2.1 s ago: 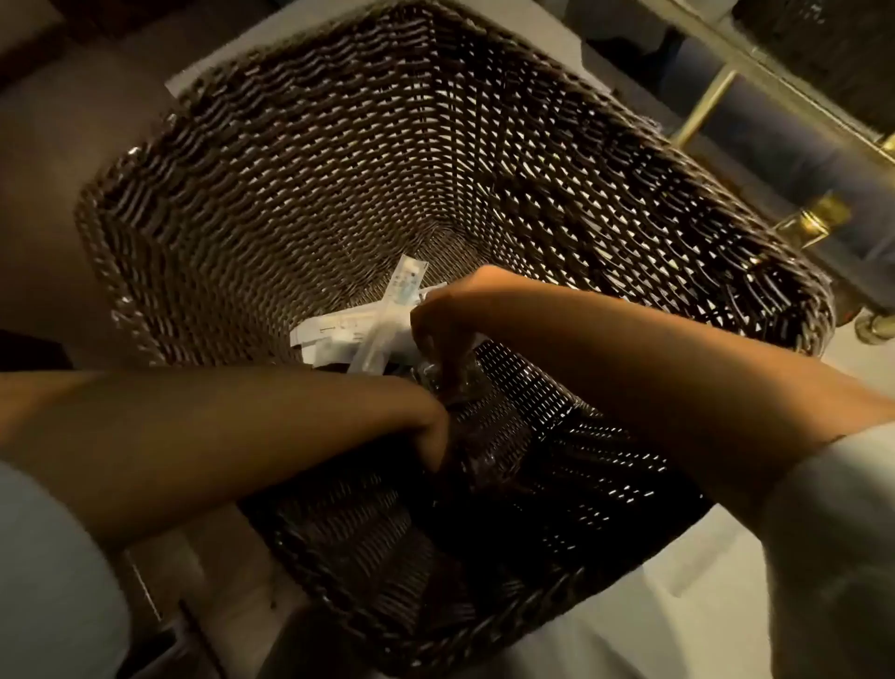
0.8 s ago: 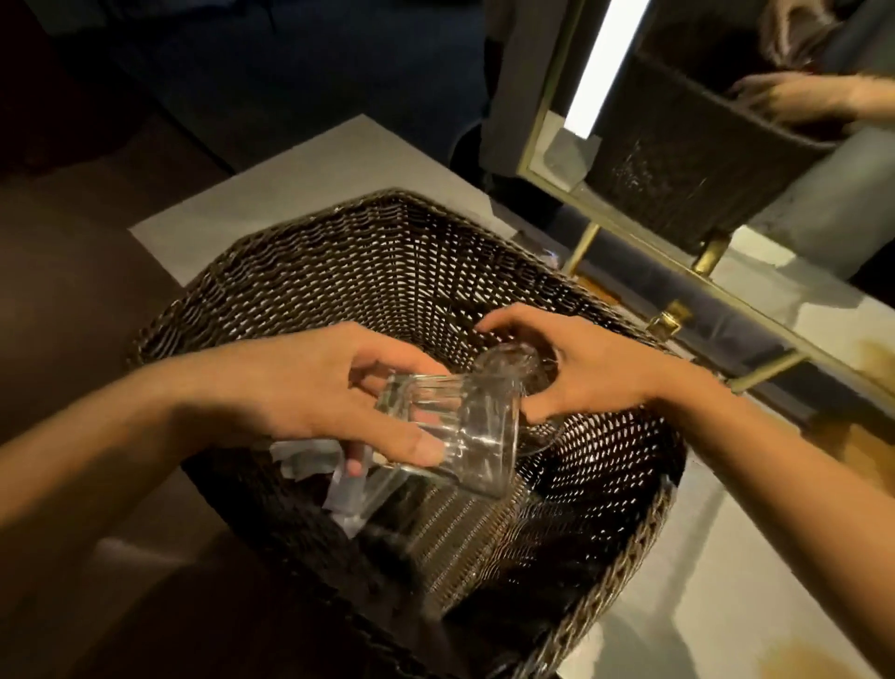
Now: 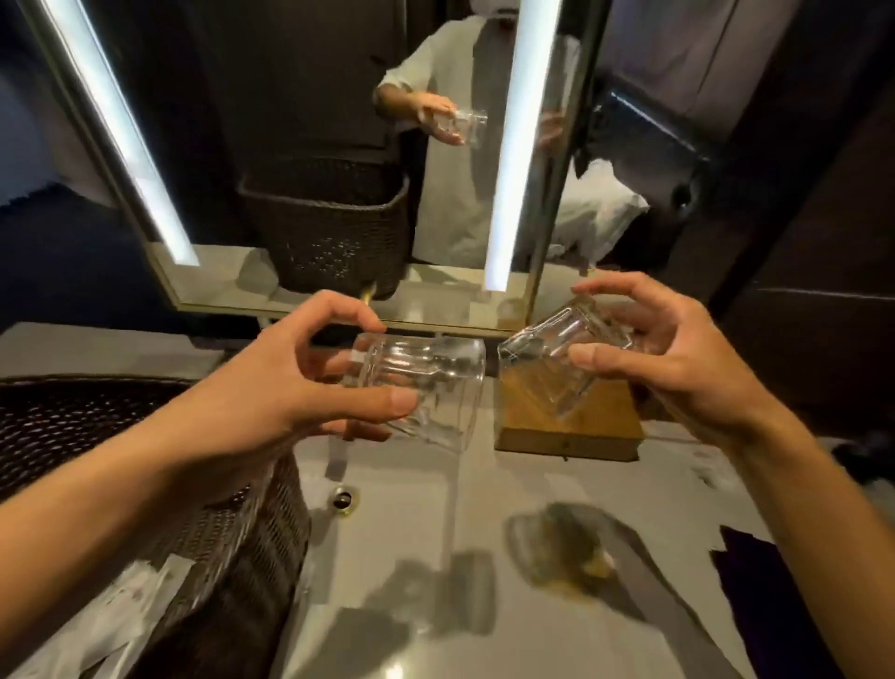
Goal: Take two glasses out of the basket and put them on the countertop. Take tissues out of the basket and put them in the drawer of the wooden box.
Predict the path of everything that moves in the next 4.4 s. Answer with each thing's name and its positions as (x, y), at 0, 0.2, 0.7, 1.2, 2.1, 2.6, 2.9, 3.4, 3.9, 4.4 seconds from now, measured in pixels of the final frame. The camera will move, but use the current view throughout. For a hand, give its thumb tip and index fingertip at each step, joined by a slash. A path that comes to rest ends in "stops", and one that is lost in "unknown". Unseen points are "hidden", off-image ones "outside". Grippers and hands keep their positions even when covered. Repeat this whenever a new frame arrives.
clear drinking glass: (420, 388) (614, 409) (786, 433) (740, 435) (728, 456) (735, 460) (737, 460) (740, 459) (734, 465) (734, 465)
clear drinking glass: (562, 357) (769, 383) outside (845, 457) (788, 465) (787, 467) (787, 467) (787, 465) (810, 469) (810, 469)
left hand: (398, 414)/(392, 336) (631, 429)/(592, 356) (816, 434)/(789, 372) (764, 452)/(746, 399) (749, 471)/(732, 430) (761, 475)/(739, 433) (762, 475)/(739, 432) (762, 477)/(738, 423) (746, 468)/(728, 447) (594, 490)/(549, 459)
right hand: (583, 354)/(575, 287) (785, 381)/(776, 318) outside (832, 457)/(846, 420) (775, 470)/(787, 440) (771, 472)/(785, 441) (771, 476)/(784, 440) (772, 481)/(800, 432) (789, 465)/(782, 444) (598, 450)/(584, 436)

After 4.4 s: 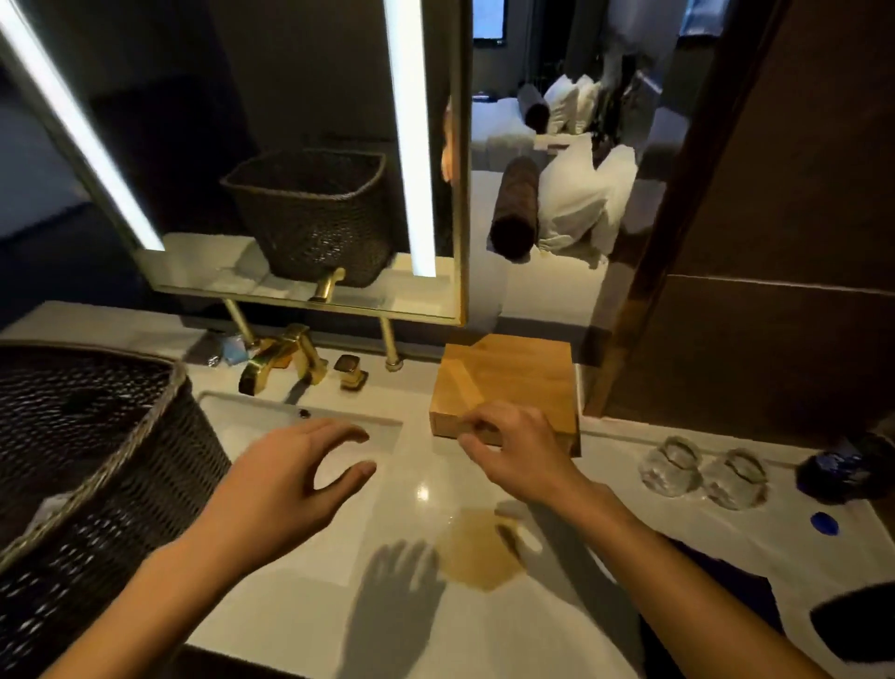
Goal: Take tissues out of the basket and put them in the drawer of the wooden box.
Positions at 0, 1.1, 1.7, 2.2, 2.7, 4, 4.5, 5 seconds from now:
white tissue packets: (50, 510) (50, 510) (50, 510) (33, 582) (29, 586) (76, 584) (87, 552) (24, 455)
left hand: (381, 463)/(376, 434) outside outside outside outside outside outside outside
right hand: (460, 433)/(455, 420) (22, 535)/(49, 534) (44, 557)/(57, 557) (21, 564)/(10, 565) (41, 588)/(11, 582) (58, 614)/(57, 590) (51, 579)/(41, 569) outside

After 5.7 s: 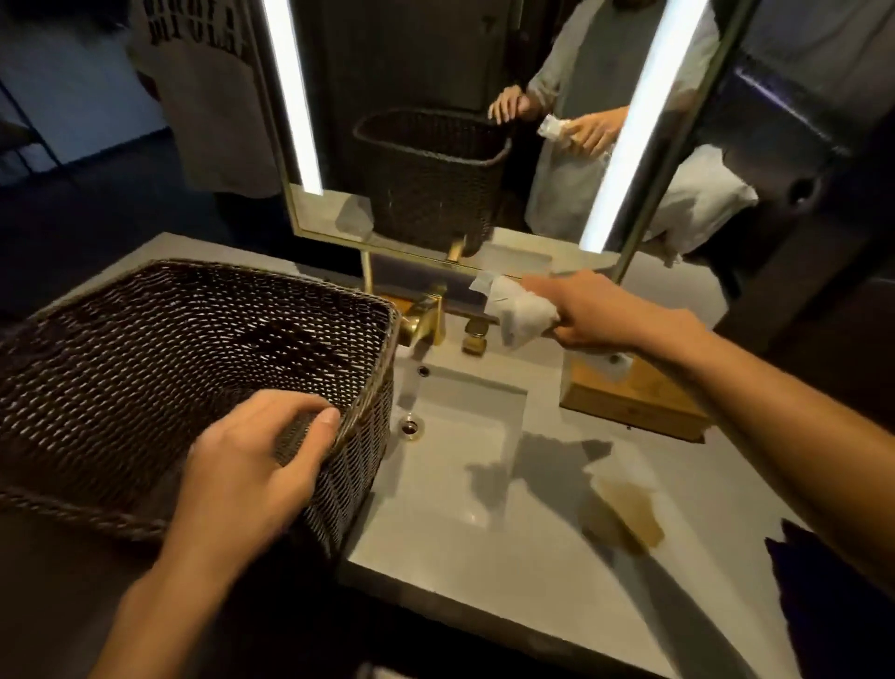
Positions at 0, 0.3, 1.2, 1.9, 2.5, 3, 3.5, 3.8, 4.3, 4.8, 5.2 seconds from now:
white tissue packets: (538, 316) (693, 335) (694, 367) (690, 365) (688, 367) (687, 368) (662, 417) (649, 425) (637, 417) (659, 417) (648, 414)
wooden box drawer: (632, 414) (632, 414) (635, 410) (635, 417) (639, 435) stops
left hand: (334, 412)/(330, 409) (578, 404)/(572, 411) (636, 414)/(649, 425) (635, 423)/(649, 437) (638, 453)/(647, 469) (638, 458)/(652, 470) (641, 458)/(654, 473) (639, 459)/(652, 476) (646, 429)/(641, 447) (641, 426)/(633, 427) (633, 430)/(624, 421)
right hand: (538, 330)/(515, 302) (666, 355)/(665, 329) (634, 376)/(650, 355) (635, 374)/(651, 354) (636, 373)/(651, 352) (634, 372)/(650, 352) (631, 433)/(622, 413) (606, 435)/(599, 415) (612, 435)/(601, 399) (676, 441)/(676, 452) (642, 426)/(645, 439)

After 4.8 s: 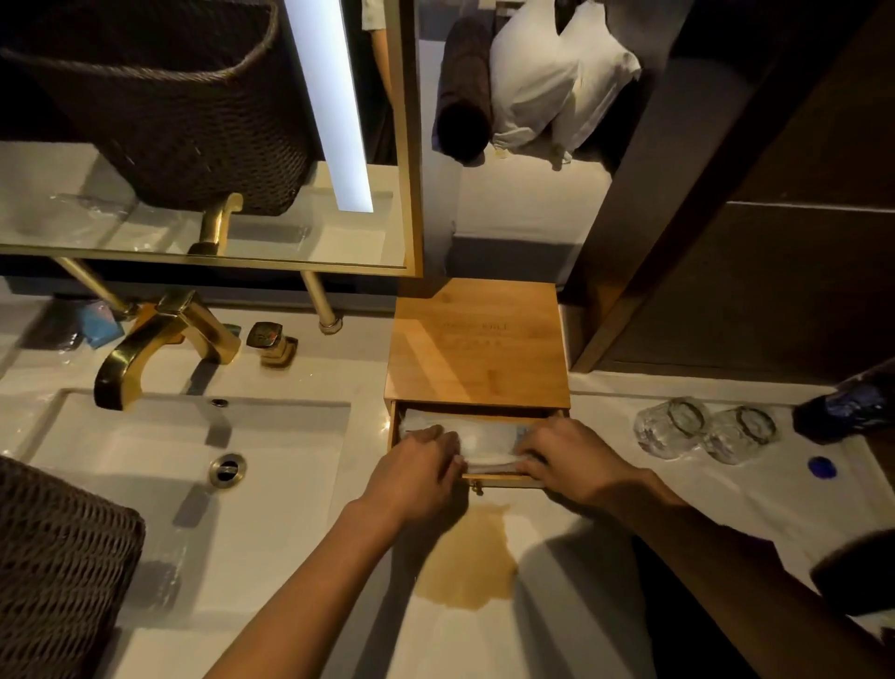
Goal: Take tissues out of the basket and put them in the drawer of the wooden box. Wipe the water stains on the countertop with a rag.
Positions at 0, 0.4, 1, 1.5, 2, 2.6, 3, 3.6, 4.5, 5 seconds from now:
wooden box drawer: (478, 454) (478, 454) (478, 454) (478, 454) (478, 454) (477, 453) (476, 437) (482, 415) stops
purple rag: (713, 602) (713, 602) (713, 602) (713, 602) (713, 602) (713, 602) (713, 602) (713, 602) (713, 602) (732, 637)
left hand: (465, 453)/(462, 448) (458, 457)/(456, 436) (474, 449)/(463, 415) (474, 441)/(460, 407) (460, 439)/(457, 414) (460, 340)/(450, 302) (459, 339)/(450, 303) (461, 338)/(450, 302) (423, 413)/(420, 374) (346, 629)/(330, 578)
right hand: (514, 457)/(518, 469) (469, 449)/(481, 458) (488, 434)/(490, 435) (473, 432)/(485, 419) (501, 459)/(502, 439) (469, 485)/(462, 489) (469, 458)/(462, 464) (466, 423)/(461, 429) (484, 477)/(497, 464) (668, 587)/(696, 549)

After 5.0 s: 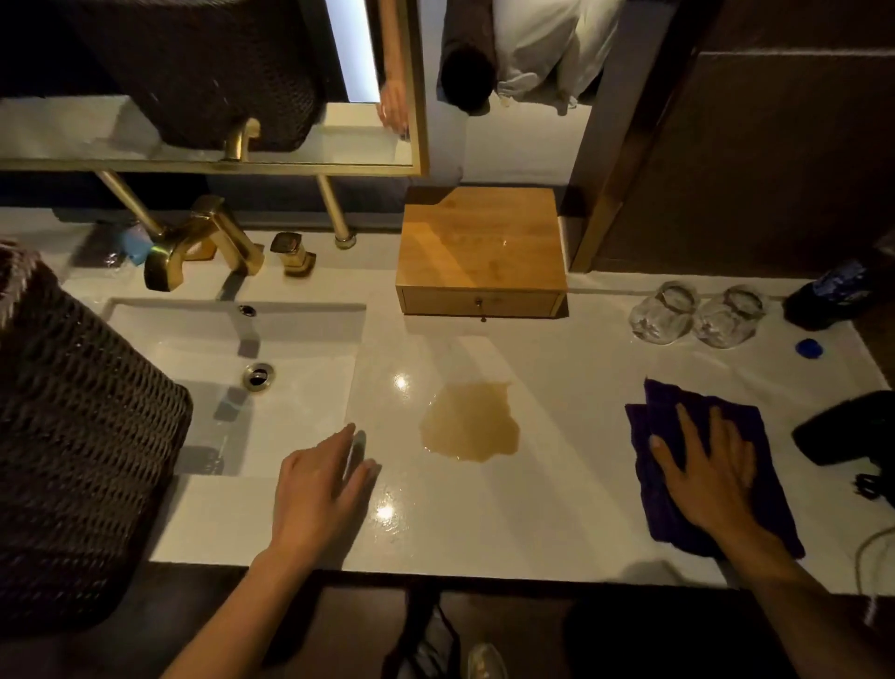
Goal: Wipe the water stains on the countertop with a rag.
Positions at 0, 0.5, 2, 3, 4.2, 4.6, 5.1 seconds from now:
purple rag: (710, 469) (708, 465) (470, 386) (534, 482) (525, 421) (552, 511) (535, 400)
left hand: (369, 462)/(354, 427) (377, 496)/(364, 449) (370, 491)/(341, 447) (365, 490)/(340, 452) (320, 494)/(305, 455) (327, 498)/(307, 456) (324, 499)/(314, 468)
right hand: (656, 441)/(685, 415) (650, 438)/(679, 409) (432, 399)/(419, 364) (487, 460)/(520, 431) (475, 408)/(485, 375) (507, 535)/(503, 485) (492, 390)/(507, 357)

